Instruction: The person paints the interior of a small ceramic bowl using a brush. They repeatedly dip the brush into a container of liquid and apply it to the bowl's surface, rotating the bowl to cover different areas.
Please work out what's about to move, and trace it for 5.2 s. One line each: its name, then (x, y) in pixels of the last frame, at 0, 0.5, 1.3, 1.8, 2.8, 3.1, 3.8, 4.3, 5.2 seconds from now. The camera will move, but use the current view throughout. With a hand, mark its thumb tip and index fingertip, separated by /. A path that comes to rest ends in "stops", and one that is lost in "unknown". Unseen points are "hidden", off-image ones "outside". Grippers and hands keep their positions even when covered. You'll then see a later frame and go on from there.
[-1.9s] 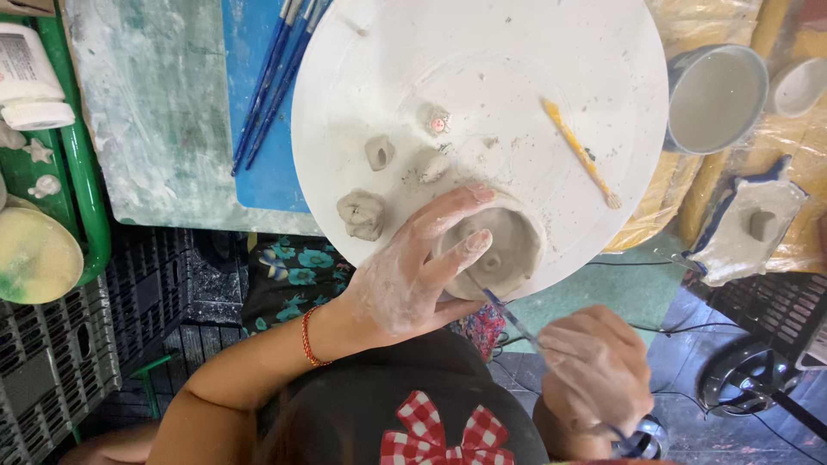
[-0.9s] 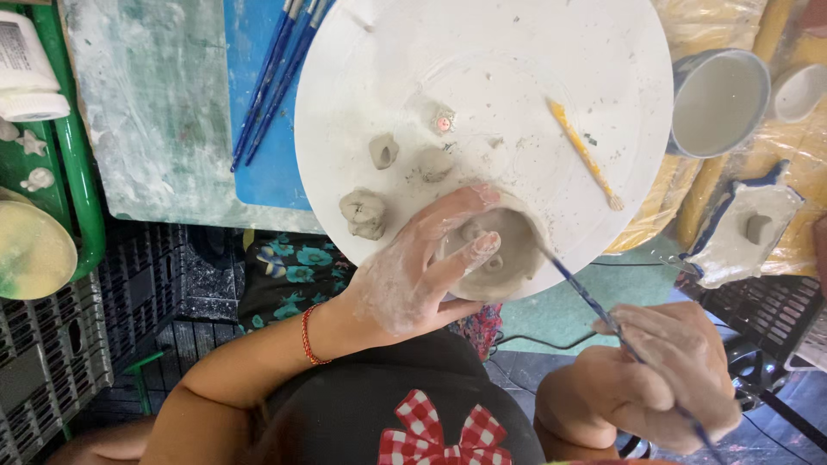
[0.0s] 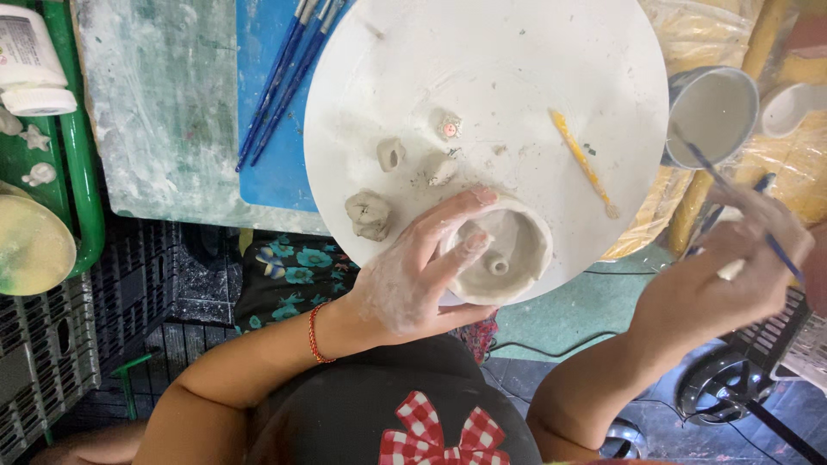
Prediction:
blue-handled paintbrush: (747, 214) (606, 344) (546, 338) (601, 325) (600, 333) (587, 342) (615, 322) (646, 324) (533, 363)
left hand: (498, 316)/(488, 230) (506, 318)/(431, 231) (509, 318)/(445, 241) (501, 316)/(461, 247) (511, 304)/(454, 248) (512, 305)/(450, 265) (470, 309)/(482, 224) (470, 309)/(476, 226) (505, 312)/(459, 330)
right hand: (764, 218)/(733, 199) (640, 384)/(659, 368) (543, 371)/(573, 360) (620, 344)/(628, 309) (627, 374)/(651, 362) (600, 359)/(618, 354) (655, 338)/(658, 326) (711, 344)/(724, 328) (515, 380)/(546, 376)

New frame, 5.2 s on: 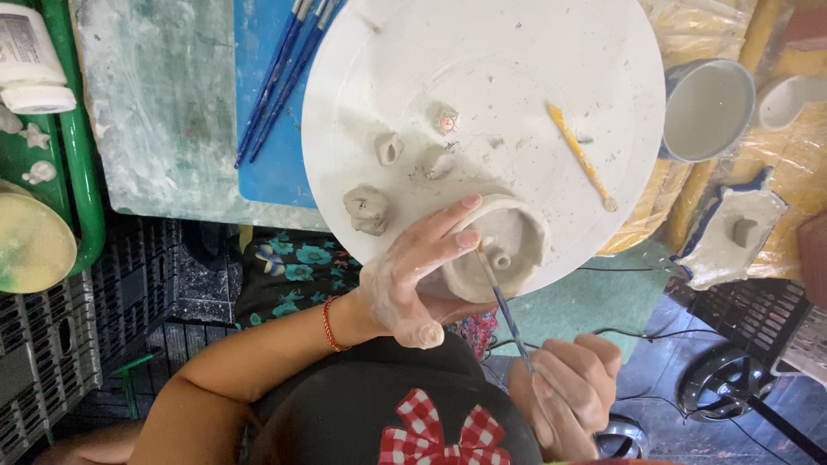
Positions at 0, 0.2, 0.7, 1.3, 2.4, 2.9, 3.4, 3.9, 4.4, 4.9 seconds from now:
small grey clay bowl: (495, 248) (489, 248) (476, 251) (481, 273) (485, 265) (484, 265) (485, 266) (489, 264) (525, 301) (519, 303)
blue-handled paintbrush: (527, 362) (518, 356) (639, 388) (755, 285) (543, 375) (562, 362) (611, 356) (676, 360) (624, 325) (612, 317)
left hand: (499, 311)/(453, 329) (503, 305)/(434, 354) (487, 277)/(416, 374) (490, 324)/(415, 311) (451, 342)/(462, 253) (479, 333)/(433, 314) (486, 329)/(462, 260) (509, 320)/(438, 209) (535, 356)/(421, 187) (528, 380)/(495, 225)
right hand: (510, 379)/(541, 375) (507, 380)/(535, 379) (673, 420)/(660, 381) (783, 330)/(753, 296) (522, 360)/(527, 380) (614, 432)/(601, 376) (666, 386)/(615, 341) (697, 391)/(738, 366) (632, 404)/(627, 308) (510, 319)/(542, 309)

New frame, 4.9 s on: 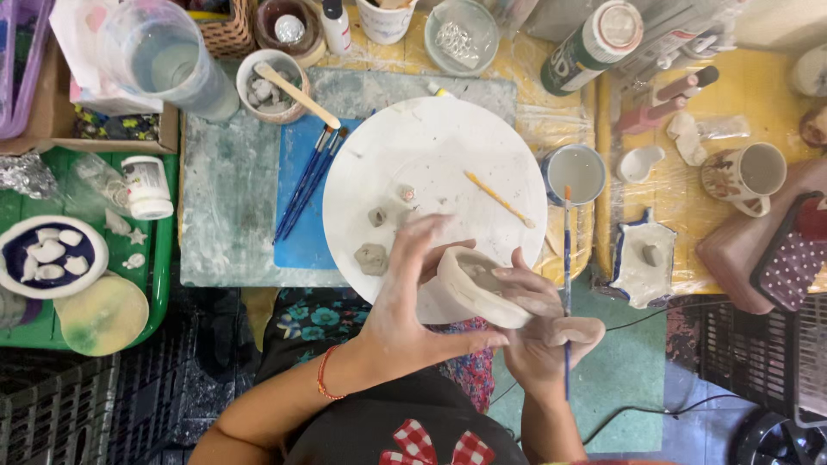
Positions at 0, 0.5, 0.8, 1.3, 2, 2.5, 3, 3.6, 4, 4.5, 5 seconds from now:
small grey clay bowl: (485, 288) (496, 313) (488, 282) (472, 255) (504, 241) (498, 243) stops
blue-handled paintbrush: (567, 294) (579, 289) (627, 279) (678, 221) (671, 336) (644, 351) (607, 362) (599, 370) (649, 348) (664, 163) (658, 325)
left hand: (495, 345)/(448, 218) (472, 339)/(494, 299) (475, 326)/(494, 291) (461, 293)/(473, 262) (495, 275)/(499, 242) (487, 275)/(495, 244) (486, 271)/(493, 239) (488, 273)/(491, 240) (479, 272)/(489, 239) stops
right hand: (486, 312)/(509, 296) (510, 332)/(526, 300) (582, 321)/(594, 303) (719, 232)/(671, 210) (683, 341)/(660, 321) (678, 359)/(641, 330) (633, 391)/(605, 337) (630, 400)/(580, 347) (644, 344)/(641, 324) (671, 161)/(650, 157) (681, 325)/(654, 307)

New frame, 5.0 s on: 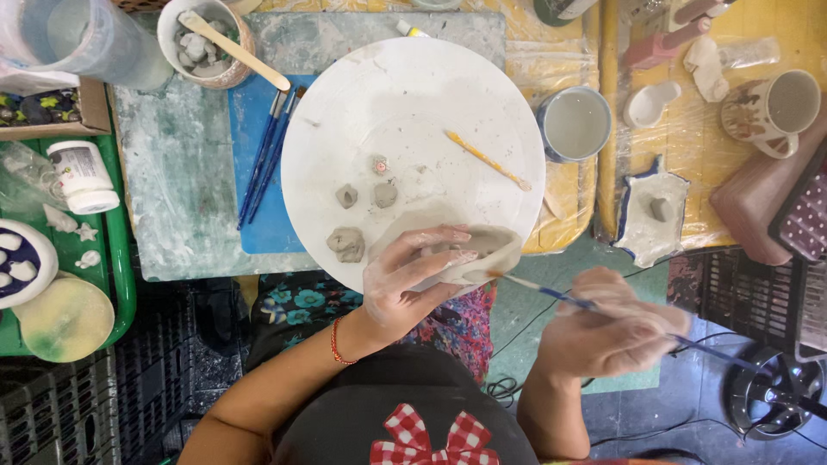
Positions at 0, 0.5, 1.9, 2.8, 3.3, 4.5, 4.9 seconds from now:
small grey clay bowl: (473, 256) (474, 256) (519, 279) (504, 245) (442, 246) (466, 252) (465, 252)
blue-handled paintbrush: (633, 324) (629, 331) (647, 354) (641, 302) (625, 285) (654, 200) (623, 304)
left hand: (459, 285)/(462, 253) (458, 283)/(459, 253) (508, 303)/(515, 267) (493, 276)/(492, 245) (436, 277)/(430, 244) (449, 276)/(441, 253) (438, 272)/(433, 252)
right hand: (652, 323)/(630, 306) (636, 335)/(617, 310) (731, 362)/(708, 335) (720, 304)/(681, 282) (648, 287)/(624, 274) (637, 188)/(625, 185) (617, 308)/(606, 287)

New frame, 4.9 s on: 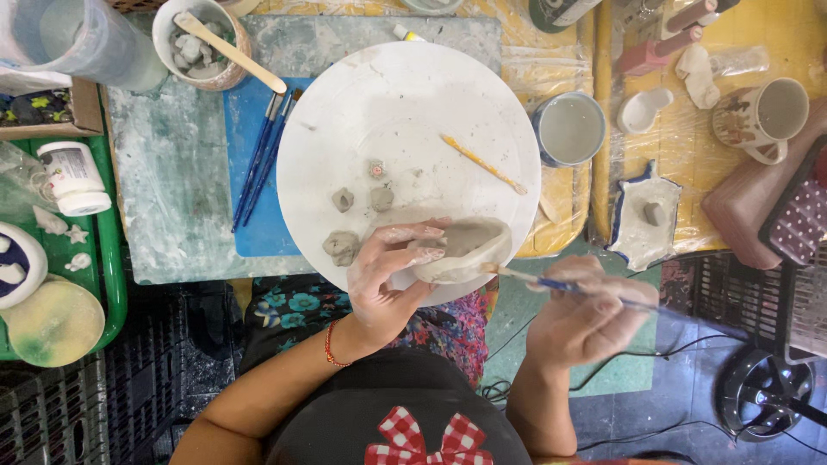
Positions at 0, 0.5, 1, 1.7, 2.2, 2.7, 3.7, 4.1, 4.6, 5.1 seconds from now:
small grey clay bowl: (463, 251) (460, 249) (459, 247) (456, 246) (451, 244) (446, 243) (447, 246) stops
blue-handled paintbrush: (618, 301) (619, 282) (589, 322) (561, 349) (574, 331) (568, 321) (574, 328) (574, 350) (587, 334) (633, 187)
left hand: (437, 270)/(431, 250) (438, 274)/(426, 250) (443, 270)/(421, 252) (443, 270)/(418, 255) (440, 270)/(417, 254) (436, 272)/(407, 258) (434, 273)/(410, 261) (438, 274)/(413, 263) (437, 275)/(414, 263) (440, 276)/(437, 261)
right hand: (611, 305)/(601, 285) (630, 285)/(602, 276) (607, 332)/(605, 315) (570, 367)/(550, 327) (588, 334)/(581, 313) (581, 325)/(581, 307) (569, 332)/(575, 312) (563, 353)/(567, 324) (583, 327)/(589, 309) (622, 173)/(615, 170)

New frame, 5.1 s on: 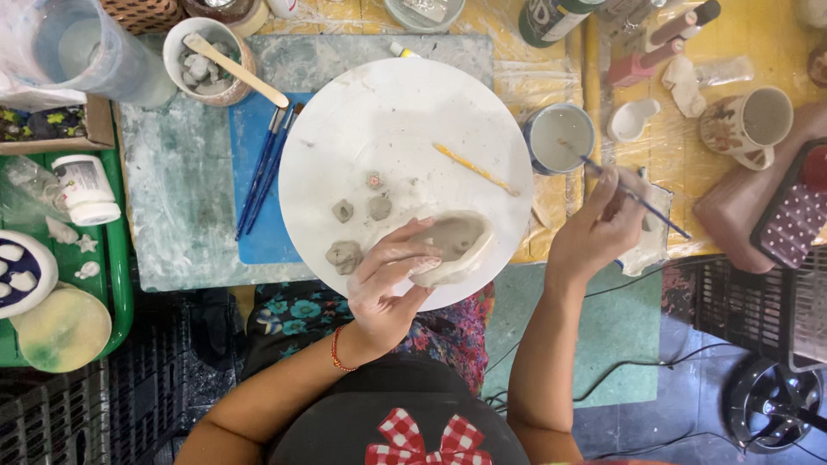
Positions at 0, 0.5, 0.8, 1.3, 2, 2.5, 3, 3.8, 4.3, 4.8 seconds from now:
small grey clay bowl: (450, 248) (445, 245) (450, 251) (451, 249) (451, 249) (456, 251) (458, 252) (470, 265) stops
blue-handled paintbrush: (625, 190) (610, 300) (536, 347) (532, 346) (500, 372) (600, 351) (562, 330) (556, 288) (669, 227) (681, 235)
left hand: (438, 278)/(434, 263) (439, 274)/(444, 262) (447, 274)/(441, 253) (450, 276)/(442, 256) (451, 276)/(443, 254) (453, 278)/(448, 258) (459, 279)/(448, 258) (466, 288)/(455, 261) (456, 294)/(460, 284) (457, 297)/(460, 283)
right hand: (614, 176)/(608, 174) (614, 304)/(601, 290) (524, 357)/(510, 323) (529, 351)/(524, 334) (483, 348)/(498, 350) (592, 338)/(588, 317) (547, 327)/(552, 311) (484, 291)/(545, 289) (659, 205)/(625, 174) (667, 218)/(640, 212)

